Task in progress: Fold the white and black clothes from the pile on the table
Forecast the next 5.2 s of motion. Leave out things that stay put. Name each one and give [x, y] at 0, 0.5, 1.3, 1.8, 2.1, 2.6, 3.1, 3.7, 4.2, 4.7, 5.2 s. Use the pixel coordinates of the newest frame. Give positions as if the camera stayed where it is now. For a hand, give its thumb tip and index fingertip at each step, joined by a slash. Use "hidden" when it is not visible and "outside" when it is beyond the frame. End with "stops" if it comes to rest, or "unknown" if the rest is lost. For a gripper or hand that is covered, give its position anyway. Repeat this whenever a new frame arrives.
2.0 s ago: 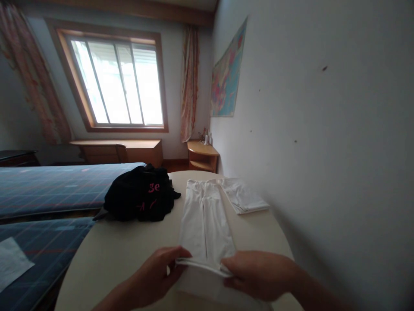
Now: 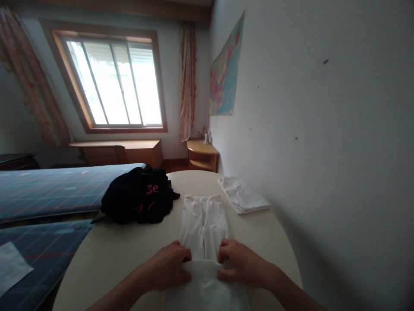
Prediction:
white trousers: [204, 259] [204, 260] [204, 237] [205, 244] [204, 245] [203, 243] [202, 239] [201, 258] [202, 262] [199, 261] [202, 248]
left hand: [185, 279]/[189, 271] [185, 257]/[189, 251] [190, 197]/[194, 191] [196, 212]/[195, 203] [191, 216]/[191, 205] [187, 207]/[190, 203] [186, 206]/[188, 197] [166, 285]/[180, 281] [188, 272]/[193, 277] [195, 260]/[197, 235] [199, 231]/[202, 217]
right hand: [222, 280]/[221, 269] [226, 257]/[222, 252] [215, 196]/[213, 192] [201, 216]/[202, 204] [208, 217]/[209, 207] [217, 209]/[216, 205] [219, 203]/[217, 194] [237, 279]/[225, 275] [222, 278]/[223, 276] [197, 259]/[196, 235] [203, 233]/[206, 219]

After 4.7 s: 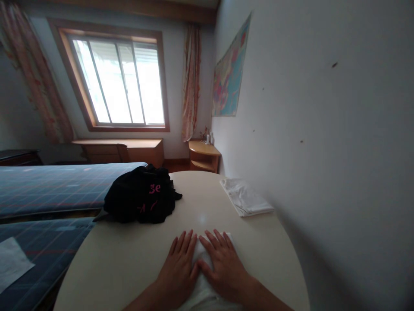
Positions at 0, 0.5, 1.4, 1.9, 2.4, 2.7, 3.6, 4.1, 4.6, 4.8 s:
white trousers: [202, 263] [205, 251] [208, 242] [224, 204] [242, 186] [245, 193] stops
left hand: [197, 262]/[199, 237] [201, 233]/[204, 219] [195, 218]/[198, 213] [195, 221]/[194, 213] [194, 223]/[194, 213] [194, 223]/[194, 214] [194, 224]/[196, 216] [156, 203]/[151, 191] [130, 200]/[125, 196] [125, 199]/[125, 194]
right hand: [199, 262]/[198, 237] [205, 236]/[208, 221] [212, 229]/[212, 225] [226, 193]/[225, 190] [241, 176]/[244, 172] [250, 187]/[250, 183] [223, 201]/[227, 193] [214, 215]/[216, 206] unknown

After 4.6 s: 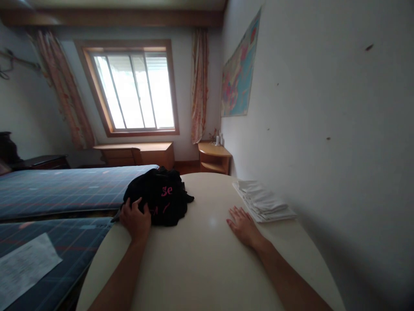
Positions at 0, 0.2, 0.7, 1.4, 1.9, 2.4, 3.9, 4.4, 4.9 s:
black T-shirt with pink lettering: [158, 197] [160, 197] [189, 201] [216, 213] [213, 258] [202, 246] [204, 255] stops
left hand: [144, 202]/[139, 198] [140, 201]/[139, 196] [200, 231]/[208, 230] [202, 229]/[205, 224] [214, 234]/[210, 210] [181, 215]/[184, 202] [181, 212]/[183, 206] [185, 215]/[186, 198] [163, 203]/[162, 200]

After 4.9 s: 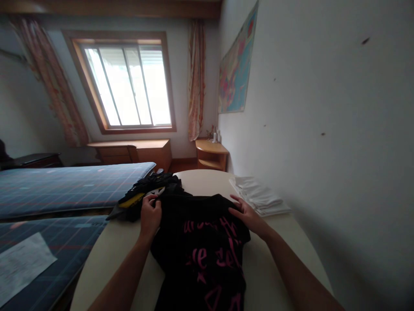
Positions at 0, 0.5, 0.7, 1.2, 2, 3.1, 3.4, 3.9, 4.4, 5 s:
black T-shirt with pink lettering: [203, 251] [204, 248] [204, 248] [203, 246] [199, 227] [198, 216] [198, 215] [199, 215] [200, 211] [203, 212]
left hand: [158, 200]/[158, 196] [168, 204]/[168, 203] [170, 210]/[161, 202] [166, 197]/[164, 188] [152, 196]/[146, 191] [177, 207]/[177, 207] [180, 211]/[184, 207] [188, 215]/[193, 214] [163, 199]/[166, 194] [172, 204]/[175, 205]
right hand: [231, 208]/[228, 199] [244, 194]/[241, 187] [233, 214]/[232, 199] [241, 197]/[243, 187] [247, 194]/[245, 187] [257, 190]/[256, 188] [235, 204]/[247, 185] [238, 203]/[250, 189] [247, 197]/[254, 186] [242, 200]/[240, 197]

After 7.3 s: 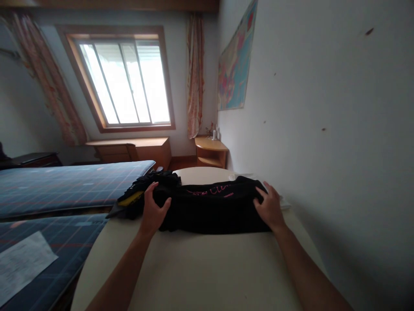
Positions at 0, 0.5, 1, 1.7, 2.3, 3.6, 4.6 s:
left hand: [168, 197]/[158, 183] [170, 196]/[165, 185] [163, 193]/[160, 193] [157, 197]/[160, 191] [150, 197]/[152, 193] [147, 193]/[149, 189] [166, 204]/[168, 210]
right hand: [256, 197]/[254, 187] [214, 233]/[209, 223] [234, 200]/[232, 199] [235, 205]/[230, 201] [220, 228]/[214, 222] [223, 224]/[216, 219] [233, 212]/[229, 211]

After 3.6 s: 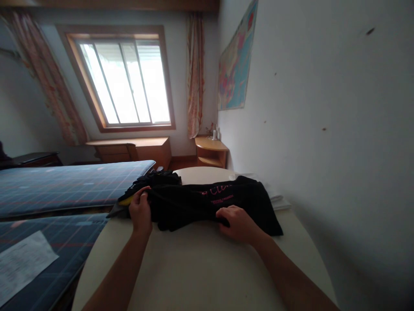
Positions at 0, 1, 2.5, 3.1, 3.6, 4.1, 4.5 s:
black T-shirt with pink lettering: [211, 203] [210, 203] [211, 244] [208, 239] [208, 244] [208, 252] [208, 253]
left hand: [147, 193]/[149, 189] [166, 204]/[168, 210] [163, 225]/[161, 219] [153, 208]/[154, 204] [139, 238]/[139, 224] [130, 260]/[133, 246] [156, 248]/[160, 229]
right hand: [223, 224]/[216, 219] [233, 212]/[229, 211] unknown

